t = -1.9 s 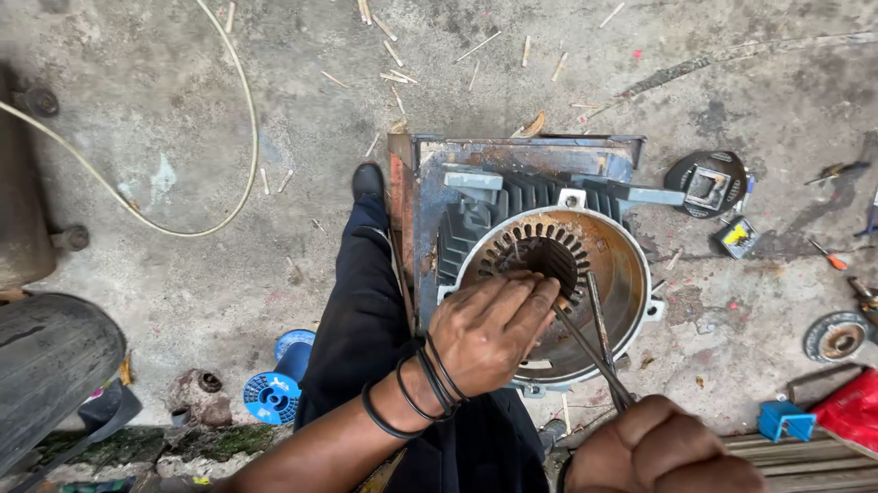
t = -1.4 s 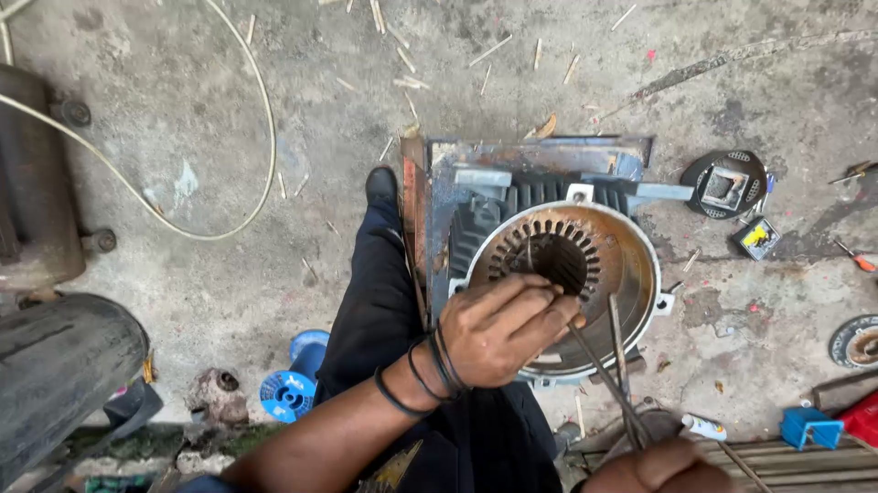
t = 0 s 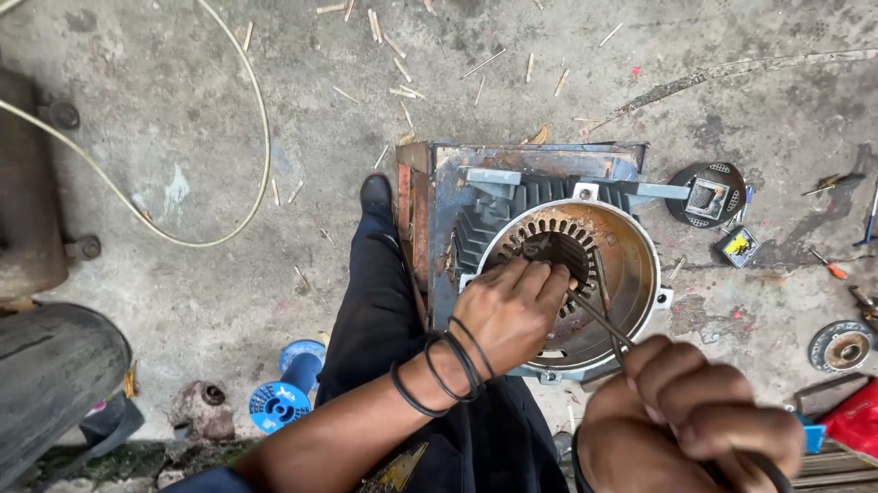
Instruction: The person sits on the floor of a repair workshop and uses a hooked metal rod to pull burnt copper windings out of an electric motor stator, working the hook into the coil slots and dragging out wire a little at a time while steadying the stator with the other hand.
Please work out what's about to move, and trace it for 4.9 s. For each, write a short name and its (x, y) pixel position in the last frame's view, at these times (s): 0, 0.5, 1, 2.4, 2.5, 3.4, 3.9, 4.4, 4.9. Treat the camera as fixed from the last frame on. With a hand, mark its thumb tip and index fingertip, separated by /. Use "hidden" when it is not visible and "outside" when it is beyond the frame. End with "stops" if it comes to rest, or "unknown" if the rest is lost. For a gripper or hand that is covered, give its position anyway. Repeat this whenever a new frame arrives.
bent hooked metal rod: (617, 338) (597, 375) (583, 350) (638, 383) (635, 374) (612, 348) (600, 345) (585, 345) (605, 338)
left hand: (548, 290)/(558, 262) (554, 303)/(558, 281) (550, 291)/(548, 263) (551, 299)/(556, 279) (552, 298)/(555, 278) (548, 294)/(544, 271) (547, 291)/(545, 266) (540, 282)/(545, 260) (535, 289)/(546, 258)
right hand: (762, 482)/(704, 438) (635, 415)/(654, 422) (601, 434)/(618, 449) outside outside outside/(744, 492) outside/(706, 492) outside outside/(688, 440)

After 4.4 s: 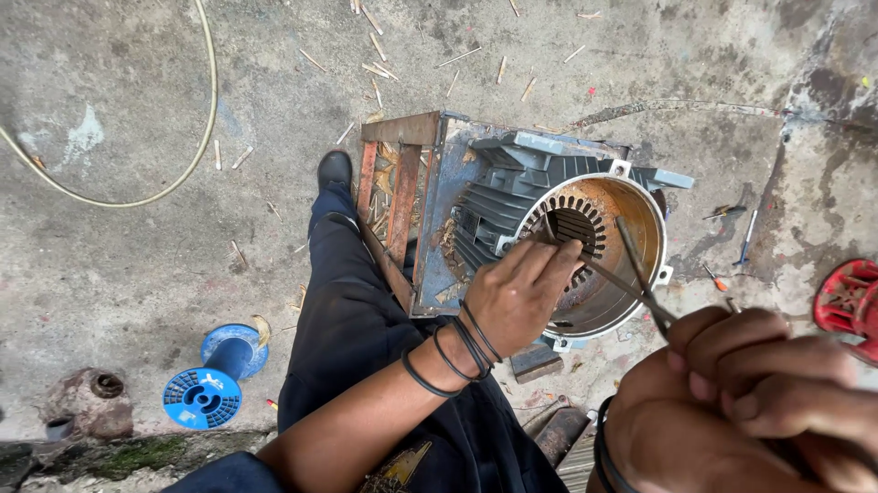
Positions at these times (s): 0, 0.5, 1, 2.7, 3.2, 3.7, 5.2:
bent hooked metal rod: (648, 301) (653, 300) (682, 346) (629, 304) (619, 276) (628, 273) (693, 276)
left hand: (566, 261)/(575, 239) (561, 267)/(576, 237) (586, 288)/(607, 262) (579, 267)/(588, 242) (569, 271)/(580, 244) (574, 276)/(580, 245) (596, 253)/(595, 230)
right hand: outside/(770, 411) (835, 437)/(749, 375) (759, 406)/(825, 466) (630, 385)/(680, 409) (756, 391)/(640, 363) (731, 400)/(650, 369) (833, 360)/(865, 367)

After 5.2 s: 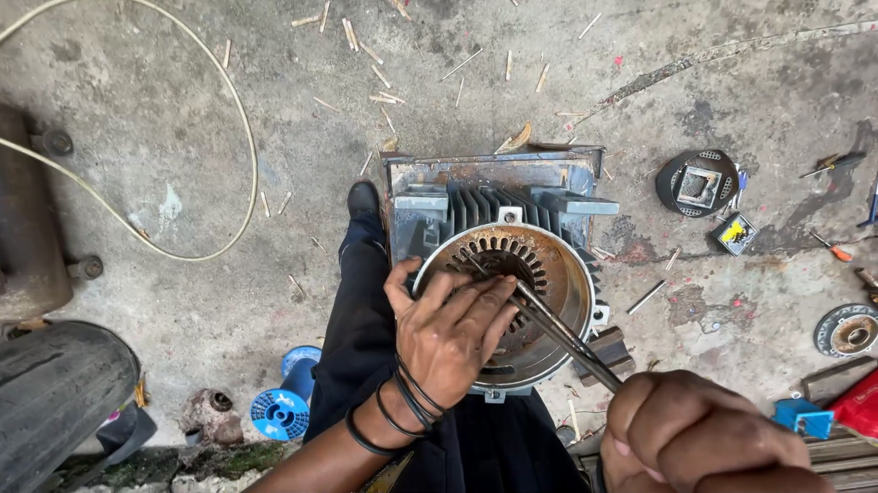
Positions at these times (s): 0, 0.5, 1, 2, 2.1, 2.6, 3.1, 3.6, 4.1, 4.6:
bent hooked metal rod: (576, 348) (546, 328) (589, 353) (566, 342) (569, 346) (533, 311) (572, 357) (587, 358) (581, 358) (567, 351)
left hand: (515, 302)/(511, 278) (500, 291)/(500, 270) (520, 310)/(523, 284) (507, 309)/(505, 288) (506, 308)/(503, 288) (499, 301)/(496, 281) (507, 321)/(509, 307) stops
right hand: outside (645, 404)/(681, 378) (686, 386)/(708, 370) (675, 422)/(692, 431) (665, 394)/(688, 383) (575, 398)/(604, 418) (635, 407)/(710, 373) (790, 384)/(844, 370) (729, 385)/(753, 384) outside

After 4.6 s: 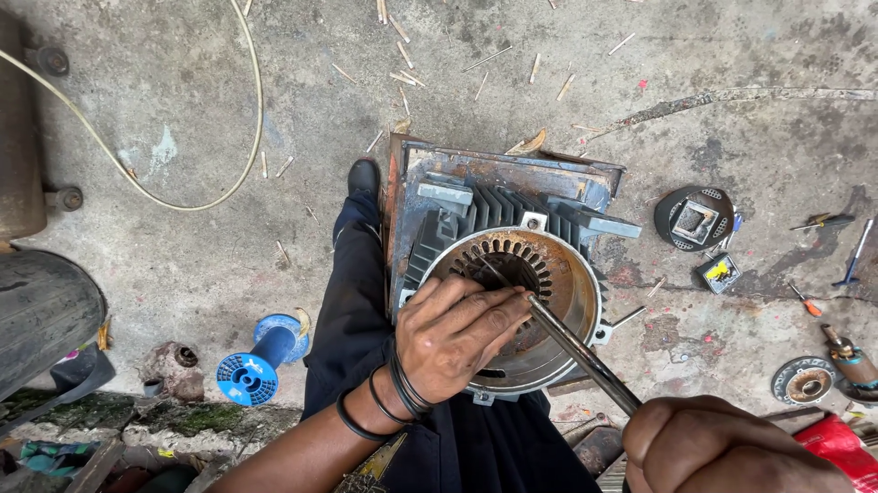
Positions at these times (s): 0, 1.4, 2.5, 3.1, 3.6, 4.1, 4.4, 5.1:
bent hooked metal rod: (587, 359) (579, 394) (566, 410) (565, 412) (528, 371) (584, 395) (583, 396) (536, 361)
left hand: (520, 320)/(529, 299) (517, 322)/(536, 304) (512, 346)/(525, 332) (498, 339)/(520, 322) (498, 336)/(510, 314) (507, 324)/(513, 301) (503, 321)/(511, 298) (492, 312)/(500, 284)
right hand: outside outside outside outside outside/(579, 486) outside outside outside/(599, 474)

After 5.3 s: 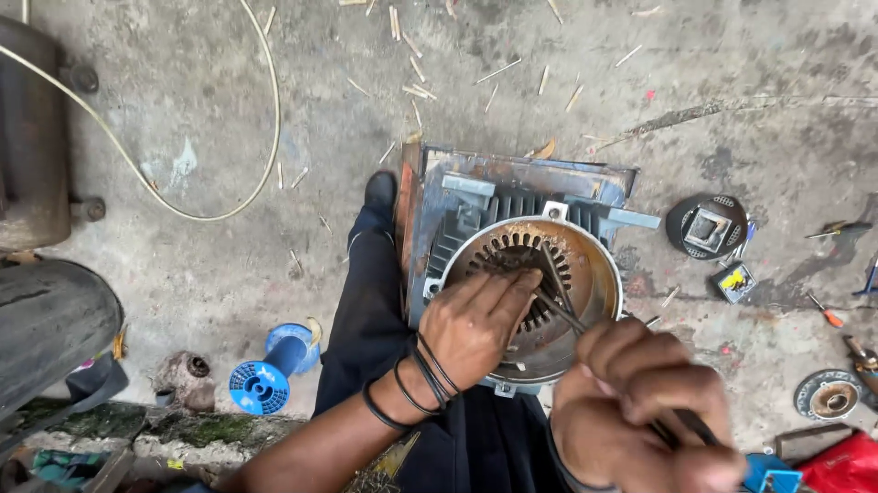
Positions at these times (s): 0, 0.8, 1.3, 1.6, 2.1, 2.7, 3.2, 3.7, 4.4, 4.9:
bent hooked metal rod: (572, 320) (609, 354) (557, 300) (623, 368) (590, 413) (574, 409) (552, 410) (525, 410) (520, 382) (541, 407)
left hand: (524, 291)/(535, 258) (546, 302)/(542, 280) (537, 295)/(535, 280) (540, 324)/(534, 309) (521, 325)/(525, 301) (517, 326)/(521, 303) (514, 328)/(522, 307) (498, 329)/(519, 300) (500, 313)/(511, 294) (517, 328)/(533, 315)
right hand: (684, 416)/(627, 393) (632, 466)/outside (647, 329)/(589, 340) outside outside (604, 481)/outside outside outside (494, 472)/outside outside

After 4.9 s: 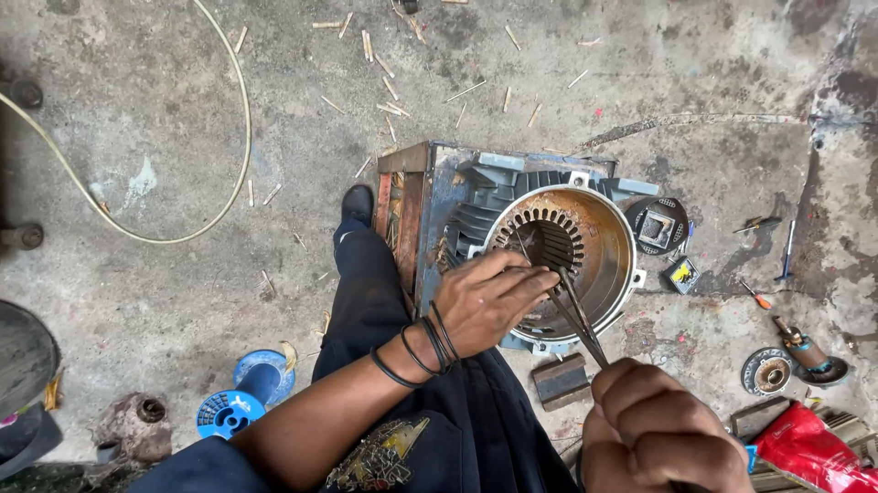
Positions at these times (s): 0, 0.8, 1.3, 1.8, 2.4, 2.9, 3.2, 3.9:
bent hooked metal rod: (586, 337) (572, 341) (559, 325) (561, 313) (582, 315) (569, 321) (568, 297) (589, 325)
left hand: (540, 287)/(555, 270) (529, 282)/(545, 259) (534, 275)/(545, 248) (531, 271)/(543, 247) (536, 276)/(549, 255) (530, 273)/(541, 245) (524, 268)/(534, 237) (543, 290)/(553, 270)
right hand: (598, 404)/(648, 457) (546, 424)/(597, 461) (547, 426)/(545, 418) (548, 400)/(582, 428) (593, 403)/(651, 447) (535, 416)/(598, 422) (564, 375)/(619, 395) (592, 425)/(653, 437)

